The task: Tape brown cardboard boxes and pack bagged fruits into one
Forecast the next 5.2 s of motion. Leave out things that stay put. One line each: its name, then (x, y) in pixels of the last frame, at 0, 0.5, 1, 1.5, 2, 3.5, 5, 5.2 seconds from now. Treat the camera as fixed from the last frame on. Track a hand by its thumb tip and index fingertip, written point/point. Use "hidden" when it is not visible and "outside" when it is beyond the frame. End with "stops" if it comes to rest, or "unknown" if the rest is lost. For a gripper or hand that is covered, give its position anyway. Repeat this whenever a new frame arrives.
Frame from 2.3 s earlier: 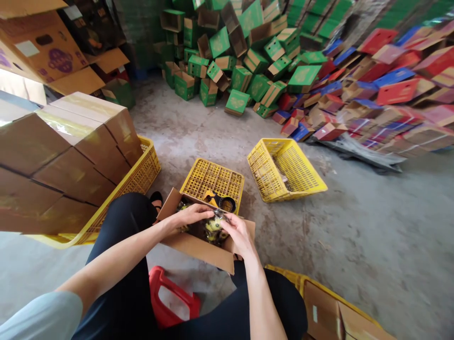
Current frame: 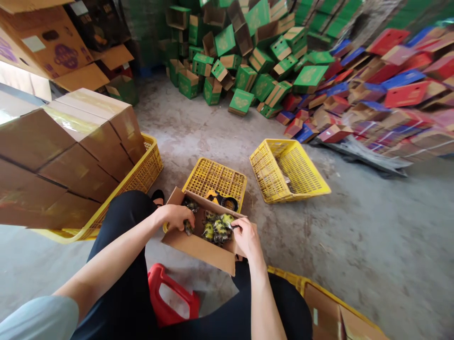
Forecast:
green fruit in clear patterned bag: (188, 223) (212, 225) (220, 225) (218, 227) (220, 236) hidden hidden hidden
left hand: (182, 230)/(194, 231) (211, 210)/(207, 213) (213, 206)/(214, 214) (209, 228)/(215, 218) (189, 222)/(197, 223) (215, 205)/(213, 210) (196, 212)/(206, 203) (195, 211)/(199, 206)
right hand: (238, 227)/(230, 227) (220, 226)/(218, 218) (222, 229)/(222, 218) (227, 222)/(226, 211) (224, 232)/(217, 231) (229, 222)/(227, 222) (222, 217)/(221, 216) (222, 219)/(224, 222)

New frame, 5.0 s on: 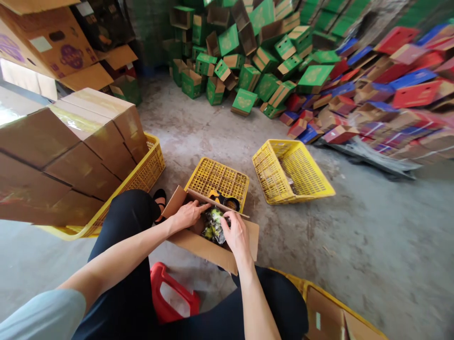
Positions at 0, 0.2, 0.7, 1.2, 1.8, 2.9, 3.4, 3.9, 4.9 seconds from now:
left hand: (197, 212)/(207, 204) (197, 211)/(201, 207) (194, 211)/(200, 210) (204, 211)/(207, 209) (216, 218)/(216, 217) (213, 217)/(210, 219) (209, 217)/(203, 221) (204, 223)/(212, 216) (215, 219)/(212, 216)
right hand: (224, 217)/(222, 217) (224, 219)/(225, 223) (220, 231)/(215, 221) (217, 229)/(221, 220) (226, 219)/(223, 223) (219, 231)/(218, 218) (223, 223)/(219, 222) (224, 223)/(218, 222) (227, 221)/(220, 216)

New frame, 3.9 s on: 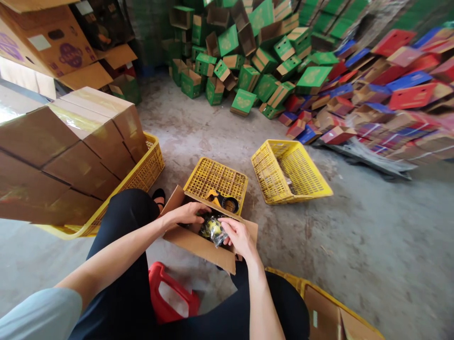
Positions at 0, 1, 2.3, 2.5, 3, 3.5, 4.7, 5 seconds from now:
left hand: (203, 222)/(211, 215) (214, 218)/(211, 215) (213, 215)/(205, 216) (212, 220)/(208, 212) (208, 219)/(210, 216) unknown
right hand: (222, 222)/(217, 221) (226, 220)/(219, 216) (233, 218)/(232, 218) (234, 218)/(231, 217) (224, 222)/(224, 223) (226, 223)/(224, 228) (227, 216)/(220, 225) (226, 217)/(221, 219)

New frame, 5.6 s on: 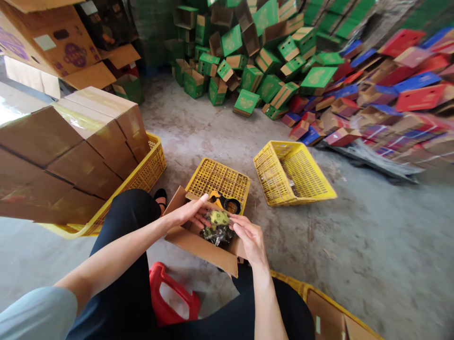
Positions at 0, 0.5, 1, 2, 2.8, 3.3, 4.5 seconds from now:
left hand: (211, 197)/(217, 213) (217, 229)/(222, 220) (216, 231)/(221, 215) (217, 217)/(218, 221) (213, 202)/(220, 217) (216, 228)/(219, 219) (187, 224)/(195, 226)
right hand: (234, 224)/(230, 220) (232, 222)/(232, 214) (234, 222)/(235, 221) (235, 221)/(237, 221) (237, 225)/(237, 225) (241, 223)/(239, 217) (228, 228)/(225, 219)

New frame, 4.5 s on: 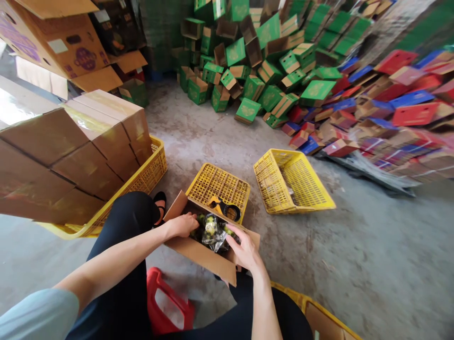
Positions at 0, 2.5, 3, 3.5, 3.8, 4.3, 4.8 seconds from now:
open brown cardboard box: (211, 241) (201, 232) (205, 235) (209, 238) (211, 241) (208, 241) (208, 238)
left hand: (186, 229)/(194, 231) (193, 212)/(202, 202) (193, 222)/(202, 212) (193, 215)/(198, 212) (193, 211)/(199, 206) (194, 210)/(198, 207) (192, 210)/(194, 205)
right hand: (228, 234)/(225, 225) (201, 224)/(200, 212) (203, 217)/(201, 215) (207, 230)/(205, 219) (204, 234)/(202, 227) (199, 239)/(196, 231) (194, 231)/(200, 226)

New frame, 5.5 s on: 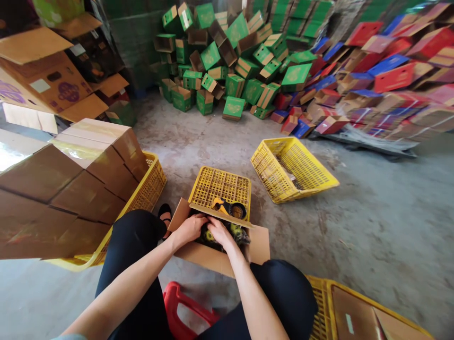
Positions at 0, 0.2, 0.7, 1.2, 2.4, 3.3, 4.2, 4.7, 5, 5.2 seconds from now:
left hand: (196, 224)/(204, 223) (197, 227)/(201, 225) (206, 242)/(212, 238) (201, 227)/(207, 228) (222, 236)/(219, 233) (214, 220)/(211, 213) (215, 222)/(215, 216) (216, 230)/(215, 220) stops
right hand: (209, 223)/(203, 217) (208, 229)/(204, 223) (228, 219)/(225, 218) (233, 223)/(229, 218) (236, 243)/(233, 223) (234, 231)/(229, 223) (228, 230)/(225, 229) (221, 247)/(225, 240) unknown

